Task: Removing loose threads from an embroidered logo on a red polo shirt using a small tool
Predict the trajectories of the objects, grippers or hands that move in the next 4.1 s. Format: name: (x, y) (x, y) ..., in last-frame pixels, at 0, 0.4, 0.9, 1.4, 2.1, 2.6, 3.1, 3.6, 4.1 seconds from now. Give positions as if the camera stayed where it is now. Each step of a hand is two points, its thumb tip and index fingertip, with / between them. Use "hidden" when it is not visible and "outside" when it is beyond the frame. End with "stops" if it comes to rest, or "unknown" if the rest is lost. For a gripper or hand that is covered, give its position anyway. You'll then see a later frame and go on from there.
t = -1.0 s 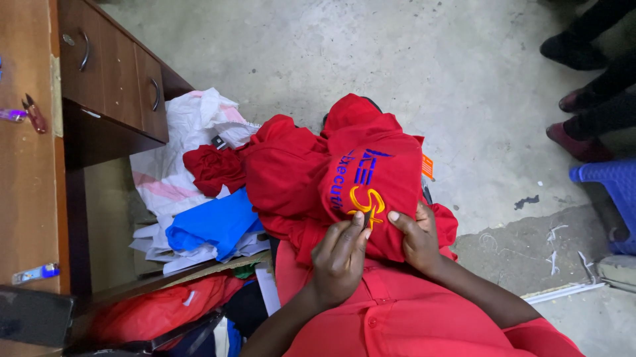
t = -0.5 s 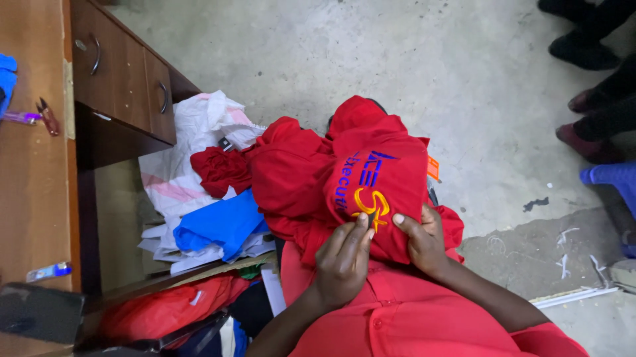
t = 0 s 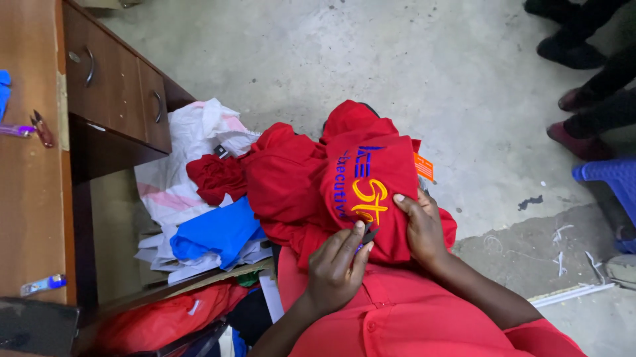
small purple-handled thread snips: (365, 239) (366, 239) (365, 238) (366, 229) (366, 227) (366, 231) (367, 228) (336, 211) (370, 239)
left hand: (368, 243)/(361, 224) (372, 242)/(363, 221) (372, 240)/(362, 221) (369, 236)/(360, 219) (369, 234)/(361, 219) (369, 238)/(359, 222) (368, 235)/(363, 221) (344, 216)/(336, 195) (374, 244)/(371, 224)
right hand: (397, 197)/(389, 183) (397, 196)/(390, 182) (398, 198)/(393, 181) (396, 199)/(390, 190) (398, 199)/(393, 184) (401, 199)/(395, 187) (400, 197)/(394, 182) (380, 209)/(375, 196) (400, 223)/(385, 191)

